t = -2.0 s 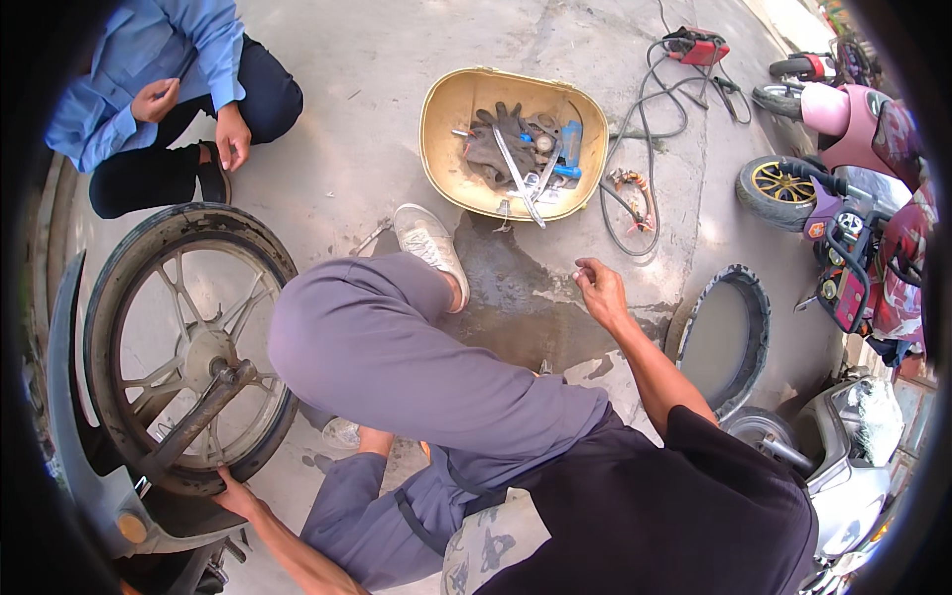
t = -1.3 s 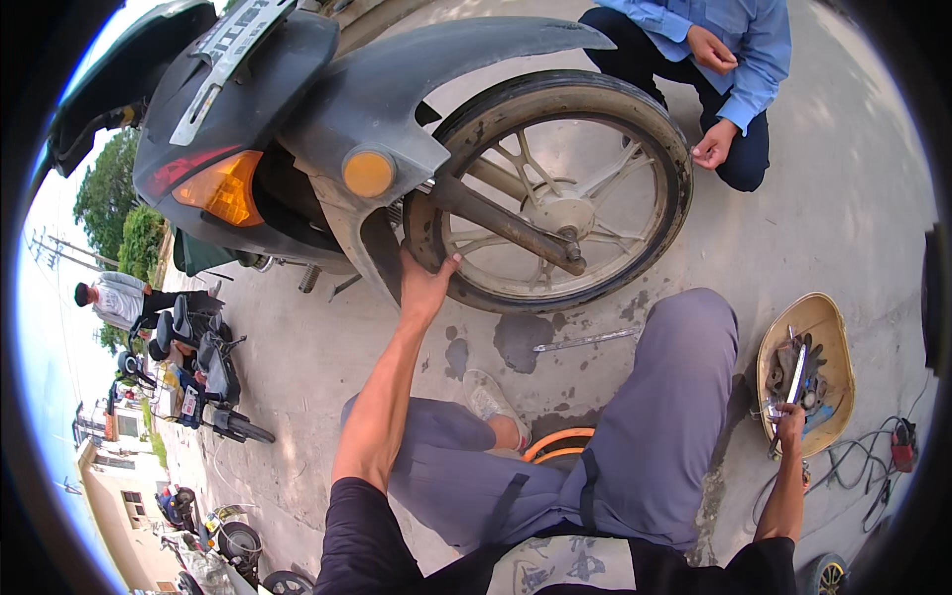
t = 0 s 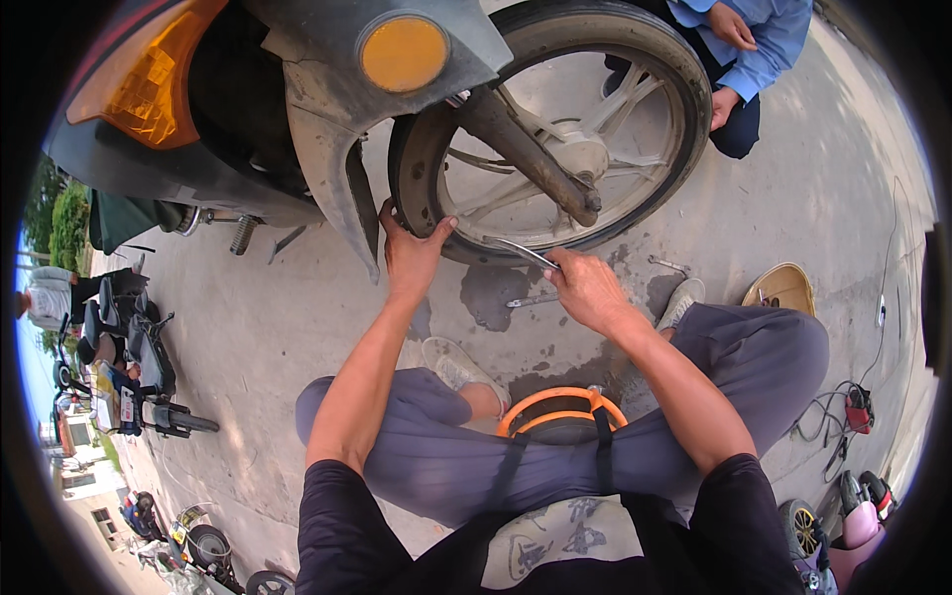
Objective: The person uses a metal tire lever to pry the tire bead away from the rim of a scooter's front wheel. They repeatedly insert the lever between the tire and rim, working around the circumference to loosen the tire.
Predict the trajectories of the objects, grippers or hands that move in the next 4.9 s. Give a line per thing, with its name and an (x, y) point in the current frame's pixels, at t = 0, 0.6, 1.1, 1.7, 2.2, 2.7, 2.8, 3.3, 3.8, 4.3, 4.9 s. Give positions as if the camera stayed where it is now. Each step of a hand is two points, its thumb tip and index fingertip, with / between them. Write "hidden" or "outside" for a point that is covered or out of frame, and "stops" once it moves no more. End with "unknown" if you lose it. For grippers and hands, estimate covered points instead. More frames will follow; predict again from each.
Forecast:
curved metal tire lever: (550, 265) (529, 252) (436, 309) (387, 271) (467, 305) (486, 280) (479, 284) (400, 294) (371, 266) (382, 272) (409, 234)
left hand: (451, 219)/(395, 199) (442, 210)/(400, 189) (439, 245)/(411, 213) (394, 264)/(411, 232) (453, 221)/(429, 194) (453, 208)/(427, 185) (453, 209)/(429, 184) (456, 213)/(433, 183) (449, 215)/(435, 191) (466, 290)/(447, 276) (453, 233)/(378, 188)
right hand: (553, 271)/(556, 263) (512, 247)/(505, 241) (431, 270)/(431, 278) (387, 228)/(394, 252) (454, 251)/(444, 264) (488, 265)/(467, 275) (481, 271)/(461, 284) (401, 285)/(388, 308) (341, 280)/(340, 302) (357, 297)/(355, 309) (370, 309)/(365, 300)

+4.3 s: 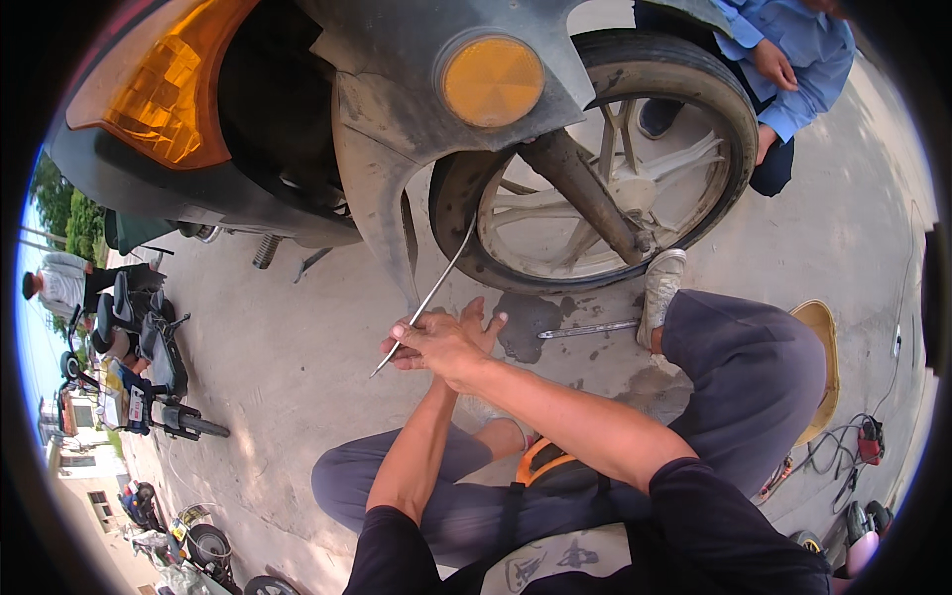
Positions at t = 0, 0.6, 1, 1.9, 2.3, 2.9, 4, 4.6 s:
curved metal tire lever: (425, 302) (455, 262) (455, 293) (465, 295) (469, 296) (538, 338) (610, 271) (602, 265)
left hand: (504, 319)/(483, 303) (506, 268)/(429, 215) (478, 217)/(456, 200) (480, 221)/(465, 204) (475, 223)/(463, 208) (487, 217)/(470, 199) (492, 219)/(471, 198) (481, 220)/(464, 197)
right hand: (395, 324)/(392, 336) (408, 337)/(402, 326) (436, 331)/(436, 328) (451, 322)/(453, 319) (459, 334)/(463, 329) (536, 360)/(536, 357) (615, 279)/(602, 271) (609, 272)/(583, 258)

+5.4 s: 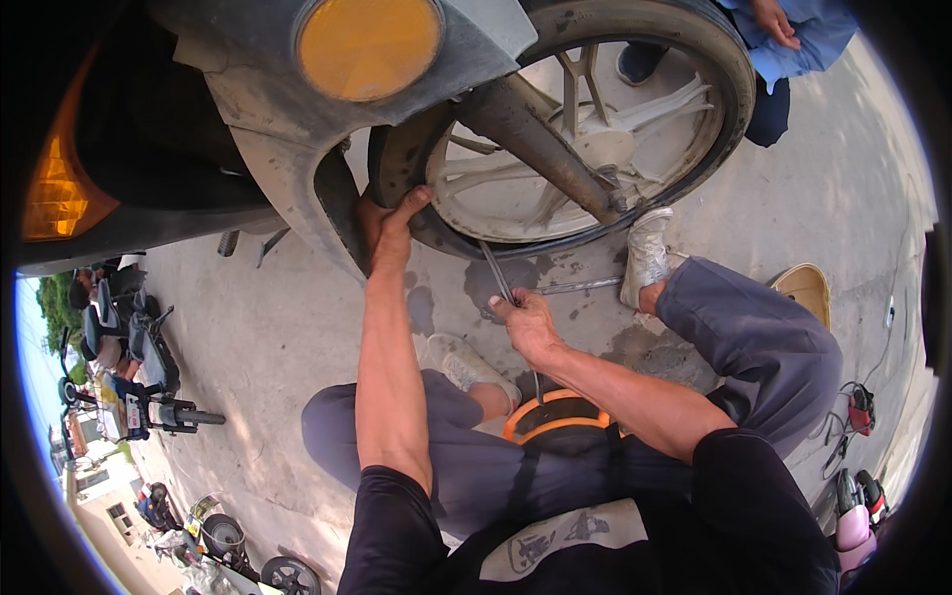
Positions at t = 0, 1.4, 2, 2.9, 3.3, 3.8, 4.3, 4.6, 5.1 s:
curved metal tire lever: (512, 308) (453, 289) (469, 289) (618, 325) stops
left hand: (427, 190)/(412, 162) (404, 197)/(383, 176) (408, 187)/(384, 158) (418, 171)/(397, 157) (420, 168)/(395, 155) (418, 180)/(396, 166) (425, 202)/(403, 183) (521, 299)/(516, 298) (640, 287)/(634, 259)
right hand: (494, 304)/(498, 313) (434, 282)/(444, 310) (458, 291)/(465, 313) (596, 237)/(602, 230) (582, 227)/(593, 219) (633, 234)/(634, 219) (582, 273)/(588, 266) (672, 184)/(693, 179) (716, 107)/(729, 31)

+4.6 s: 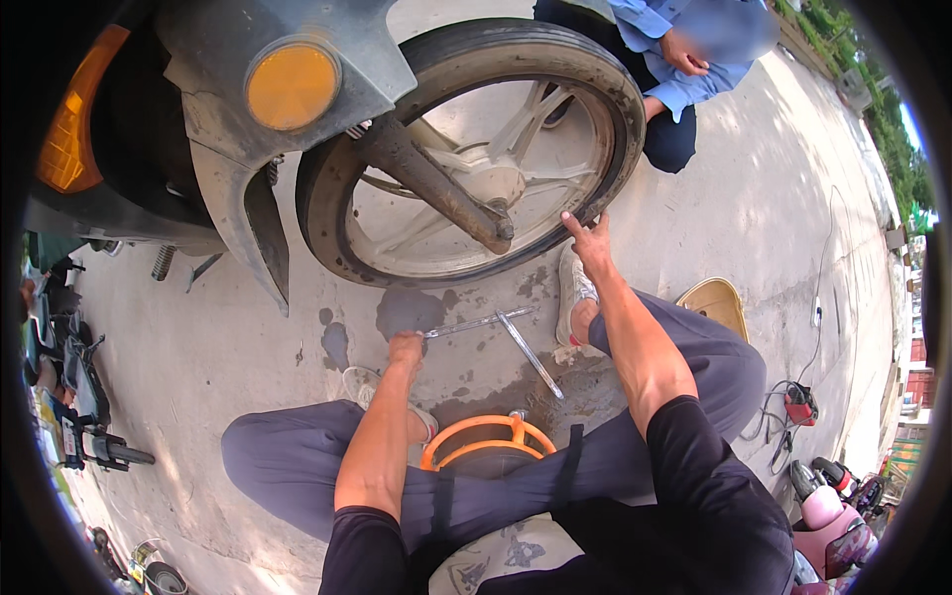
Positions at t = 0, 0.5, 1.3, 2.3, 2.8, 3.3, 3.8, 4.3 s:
curved metal tire lever: (530, 354) (530, 354) (530, 354) (517, 350) (533, 310) (501, 316) (477, 283) (431, 328)
scooter front wheel with tire: (476, 158) (463, 162) (453, 167) (455, 169) (461, 167) stops
left hand: (425, 335)/(420, 335) (534, 312)/(528, 287) (454, 311)/(434, 303) (371, 270)/(337, 260) (368, 264)/(330, 260) (367, 263)/(333, 260) (380, 266)/(353, 254) (364, 265)/(341, 251)
right hand: (565, 215)/(589, 210) (597, 136)/(611, 65) (591, 113)/(625, 83) (517, 355)/(523, 348) (524, 300)/(531, 297) (512, 324)/(504, 311) (501, 286)/(495, 281) (442, 332)/(439, 338)

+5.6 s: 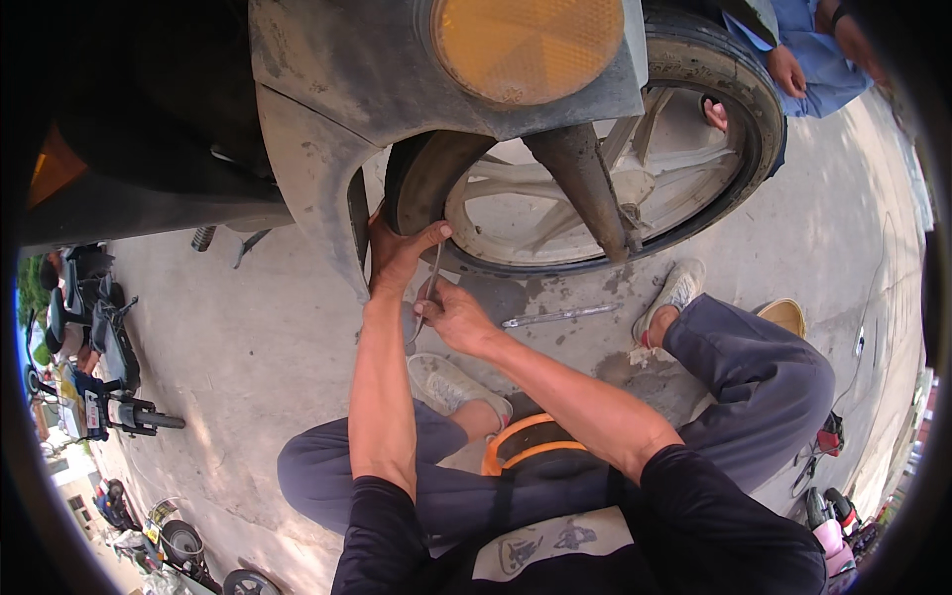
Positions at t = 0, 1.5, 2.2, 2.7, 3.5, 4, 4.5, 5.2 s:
curved metal tire lever: (430, 289) (568, 310) (504, 328) (606, 294) (657, 253) (588, 307) (576, 301) (515, 325)
left hand: (453, 228)/(430, 191) (459, 222)/(436, 180) (457, 229)/(434, 190) (457, 209)/(432, 162) unknown
right hand: (419, 306)/(425, 305) (573, 316)/(575, 308) (489, 327)/(491, 333) (607, 303)/(605, 289) (639, 266)/(642, 269) (583, 317)/(591, 309) (566, 306)/(573, 306) (504, 324)/(515, 320)

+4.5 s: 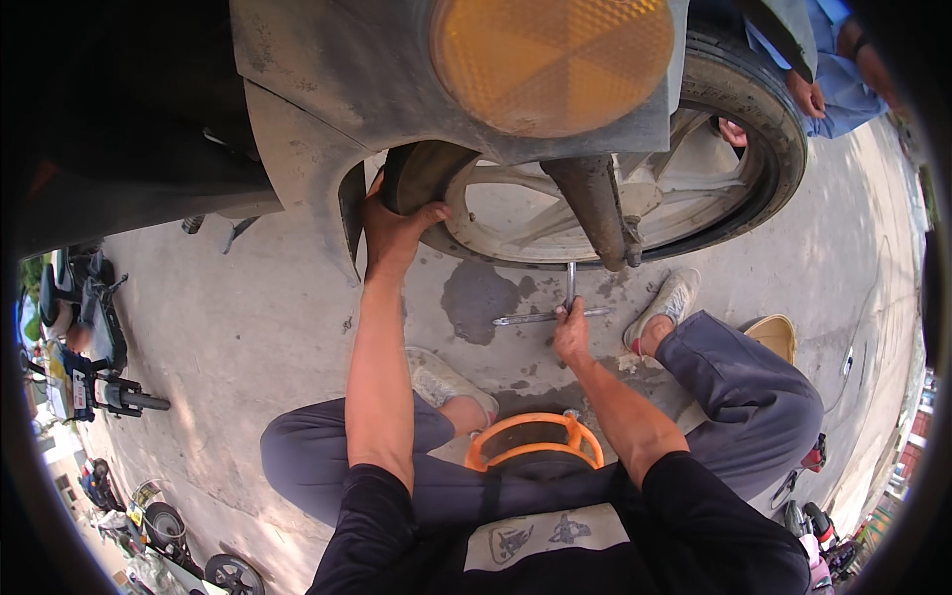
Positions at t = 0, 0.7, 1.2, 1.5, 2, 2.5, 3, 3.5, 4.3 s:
curved metal tire lever: (571, 302) (509, 323) (469, 290) (513, 315) (609, 277) (536, 309) (501, 305) (489, 316) (468, 303)
left hand: (458, 210)/(433, 166) (447, 210)/(406, 182) (447, 214)/(439, 180) (452, 209)/(441, 170) (455, 205)/(443, 167) (446, 197)/(435, 168) (452, 203)/(434, 166) (449, 224)/(431, 199) (442, 206)/(432, 178)
right hand: (561, 306)/(568, 307) (498, 321)/(509, 318) (461, 309)/(468, 300) (503, 326)/(509, 322) (593, 281)/(585, 273) (536, 317)/(538, 304) (491, 302)/(493, 306) (482, 313)/(485, 314) (464, 314)/(469, 307)

